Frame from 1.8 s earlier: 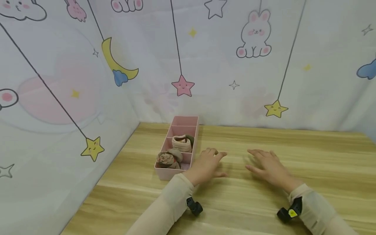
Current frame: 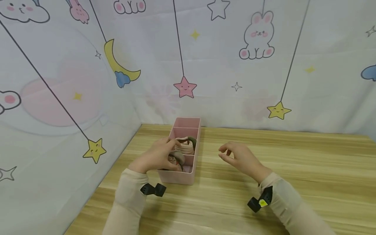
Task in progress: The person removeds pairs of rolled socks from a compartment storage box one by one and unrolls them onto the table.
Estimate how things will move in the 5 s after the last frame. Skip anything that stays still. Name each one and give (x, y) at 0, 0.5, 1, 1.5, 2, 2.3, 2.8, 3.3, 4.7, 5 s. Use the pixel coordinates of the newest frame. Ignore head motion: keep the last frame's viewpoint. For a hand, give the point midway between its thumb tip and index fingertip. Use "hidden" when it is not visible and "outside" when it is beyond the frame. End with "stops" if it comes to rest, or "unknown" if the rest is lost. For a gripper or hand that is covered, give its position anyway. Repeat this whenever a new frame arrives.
beige argyle sock: (176, 160) (176, 160) (176, 160) (167, 161) (166, 161) (167, 161) (171, 156) (180, 152) (212, 180) (214, 179)
left hand: (177, 157) (166, 161) (163, 163) (164, 162) (164, 162) (165, 162) (165, 162) (169, 160) (187, 148) (194, 150)
right hand: (215, 153) (201, 151) (182, 151) (167, 156) (167, 160) (169, 159) (171, 151) (181, 143) (212, 167) (215, 168)

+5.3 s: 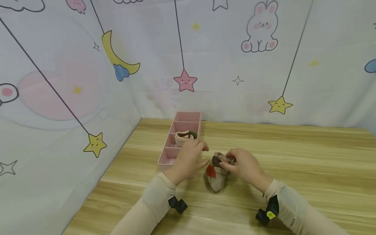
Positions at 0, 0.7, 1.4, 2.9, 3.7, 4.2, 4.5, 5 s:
beige argyle sock: (217, 172) (222, 170) (227, 170) (221, 176) (221, 172) stops
left hand: (205, 155) (217, 169) (216, 164) (213, 168) (214, 171) (215, 180) (216, 184) (216, 187)
right hand: (219, 161) (224, 158) (223, 160) (219, 170) (219, 165) (219, 163) stops

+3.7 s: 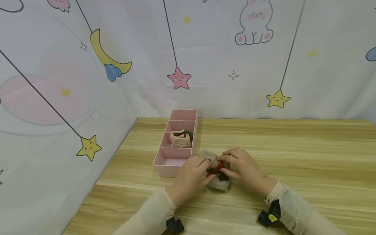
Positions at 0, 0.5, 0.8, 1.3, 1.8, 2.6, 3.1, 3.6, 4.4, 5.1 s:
left hand: (210, 171) (212, 180) (213, 184) (213, 187) stops
right hand: (216, 164) (216, 162) (217, 160) (218, 161) (218, 157) (219, 151) (220, 147) stops

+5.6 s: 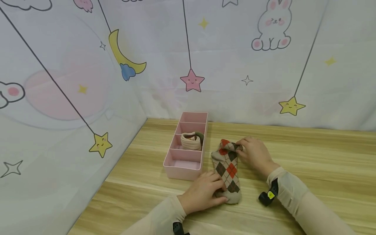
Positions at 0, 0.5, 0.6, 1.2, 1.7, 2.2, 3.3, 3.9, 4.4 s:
right hand: (232, 147) (233, 144) (233, 142) (233, 141) (232, 142) (231, 141) (234, 132) stops

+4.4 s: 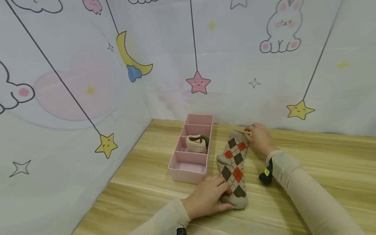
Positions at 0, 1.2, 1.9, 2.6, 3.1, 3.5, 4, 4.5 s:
beige argyle sock: (233, 168) (235, 169) (258, 173) (269, 179) (266, 177) (265, 178) (265, 191) (265, 191)
left hand: (227, 199) (227, 193) (245, 198) (257, 206) (255, 208) (254, 201) (237, 181) (215, 166)
right hand: (240, 132) (239, 132) (253, 131) (261, 138) (260, 141) (262, 138) (256, 132) (238, 128)

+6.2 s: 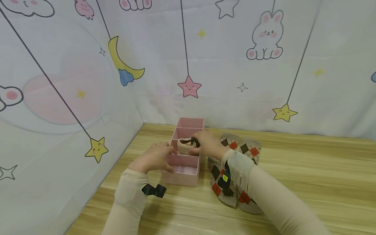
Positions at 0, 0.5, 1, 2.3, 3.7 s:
rolled cream socks with green trim: (188, 146) (188, 146) (189, 143) (202, 137) (235, 151)
left hand: (172, 162) (172, 162) (172, 163) (179, 159) (211, 159)
right hand: (186, 144) (186, 146) (187, 141) (200, 131) (233, 146)

